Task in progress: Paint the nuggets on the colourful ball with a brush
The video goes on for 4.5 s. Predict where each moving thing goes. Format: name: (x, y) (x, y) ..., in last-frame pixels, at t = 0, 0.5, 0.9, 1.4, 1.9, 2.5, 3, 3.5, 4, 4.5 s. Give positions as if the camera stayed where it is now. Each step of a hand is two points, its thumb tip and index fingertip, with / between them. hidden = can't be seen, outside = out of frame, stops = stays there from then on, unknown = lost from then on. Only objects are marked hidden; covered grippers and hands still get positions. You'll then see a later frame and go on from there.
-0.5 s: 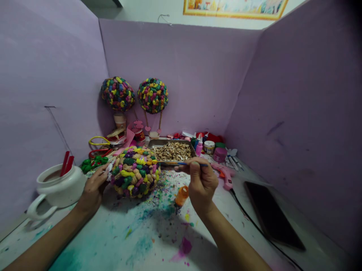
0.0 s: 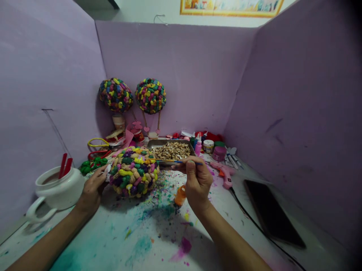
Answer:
thin blue paintbrush: (176, 161) (175, 162) (175, 162) (194, 154) (174, 150) hidden hidden (168, 153) (210, 168) (195, 178)
left hand: (112, 171)/(113, 167) (113, 172)/(111, 169) (111, 171)/(112, 166) (113, 170)/(112, 171) (110, 171)/(111, 165) (109, 170)/(110, 165) (110, 178)/(111, 166) (111, 179)/(115, 168) (108, 177)/(115, 165) (109, 176)/(114, 164)
right hand: (188, 161)/(182, 164) (187, 162)/(181, 164) (186, 161)/(180, 164) (201, 155)/(195, 154) (169, 152)/(171, 151) (162, 155)/(164, 153) (160, 155)/(164, 154) (164, 153)/(168, 154) (235, 145)/(223, 159) (201, 165)/(197, 178)

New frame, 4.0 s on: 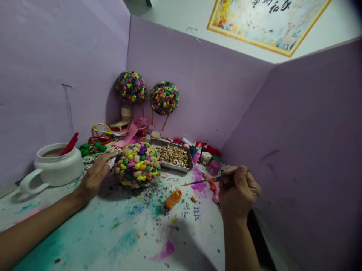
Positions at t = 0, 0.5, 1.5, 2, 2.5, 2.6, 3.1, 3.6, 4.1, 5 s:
thin blue paintbrush: (210, 179) (195, 185) (182, 187) (206, 169) (185, 152) (185, 152) (180, 151) (175, 152) (174, 151) (173, 154)
left hand: (110, 164)/(117, 154) (111, 164)/(117, 153) (110, 163)/(116, 153) (109, 163)/(115, 153) (106, 160)/(114, 152) stops
right hand: (239, 165)/(224, 174) (204, 174)/(196, 186) (180, 178)/(181, 191) (230, 157)/(219, 165) (202, 142)/(192, 151) (201, 144)/(190, 153) (194, 141)/(185, 151) (188, 142)/(179, 151) (184, 142)/(177, 152) (182, 145)/(175, 154)

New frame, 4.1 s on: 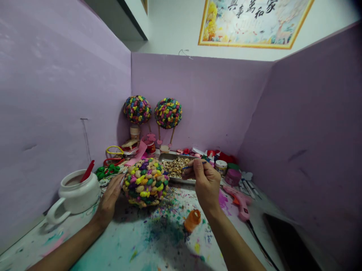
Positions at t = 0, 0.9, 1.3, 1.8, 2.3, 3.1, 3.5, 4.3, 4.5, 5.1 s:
thin blue paintbrush: (184, 168) (184, 171) (184, 169) (184, 171) (185, 169) (186, 168) (184, 170) (192, 161) (181, 165) (178, 166)
right hand: (193, 158)/(188, 167) (192, 160)/(186, 170) (194, 160)/(187, 168) (192, 161)/(185, 170) (195, 160)/(188, 169) (196, 161)/(189, 168) (194, 161)/(187, 169) (192, 160)/(186, 157) (184, 166)/(178, 162) (180, 169)/(174, 166)

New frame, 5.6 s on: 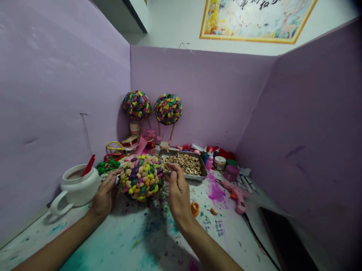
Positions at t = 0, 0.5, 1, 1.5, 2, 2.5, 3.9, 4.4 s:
multicoloured nugget ball with white base: (142, 178) (141, 179) (142, 179) (145, 181) (147, 182) stops
thin blue paintbrush: (169, 164) (167, 166) (178, 155) (182, 168) (175, 177) (171, 172) (169, 173) (165, 173)
left hand: (120, 175)/(122, 173) (113, 175)/(112, 168) (112, 183)/(123, 171) (121, 193)/(129, 174) (130, 200)/(130, 175) (130, 200)/(132, 176) (129, 198)/(133, 176) (129, 197)/(132, 175)
right hand: (173, 169)/(167, 164) (170, 171)/(166, 166) (189, 158)/(183, 154) (207, 160)/(196, 164) (199, 167)/(190, 174) (181, 158)/(181, 167) (179, 161)/(180, 167) (178, 161)/(179, 165)

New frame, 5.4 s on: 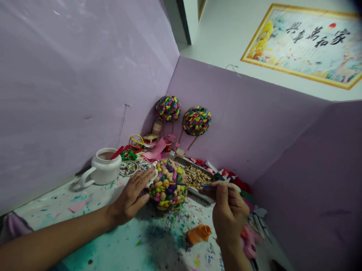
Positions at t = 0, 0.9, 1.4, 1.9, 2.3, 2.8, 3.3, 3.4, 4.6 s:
thin blue paintbrush: (200, 186) (201, 184) (201, 186) (201, 188) (193, 201) (201, 197) (197, 198) (197, 198) (204, 194)
right hand: (220, 183)/(213, 186) (221, 183)/(213, 187) (220, 183)/(212, 188) (218, 188)/(209, 190) (206, 206)/(197, 208) (213, 199)/(205, 199) (208, 200)/(198, 201) (207, 200)/(198, 201) (225, 192)/(214, 194)

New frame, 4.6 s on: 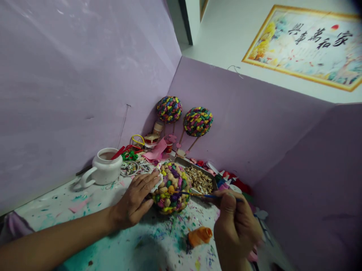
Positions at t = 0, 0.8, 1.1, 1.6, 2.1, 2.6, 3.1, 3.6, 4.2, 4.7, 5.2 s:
multicoloured nugget ball with white base: (171, 187) (172, 187) (171, 187) (172, 187) (172, 188) (173, 189) (172, 188) (159, 179) stops
thin blue paintbrush: (206, 196) (204, 195) (207, 194) (207, 197) (211, 197) (206, 200) (209, 197) (250, 205) (236, 220) (216, 230) (217, 228)
left hand: (149, 199)/(161, 179) (149, 196)/(160, 178) (148, 195)/(160, 178) (149, 195)/(160, 178) (149, 197)/(160, 179) (150, 199)/(162, 180) (149, 195)/(160, 178) (142, 169)/(146, 162) (148, 171)/(150, 166) (144, 173)/(147, 162) (143, 174)/(147, 163)
right hand: (227, 194)/(216, 196) (224, 192)/(215, 197) (224, 193)/(215, 197) (220, 194)/(212, 198) (229, 194)/(220, 198) (218, 196)/(211, 198) (222, 193)/(213, 196) (269, 189)/(261, 203) (239, 210)/(236, 222) (222, 231)/(211, 239) (223, 229)/(215, 236)

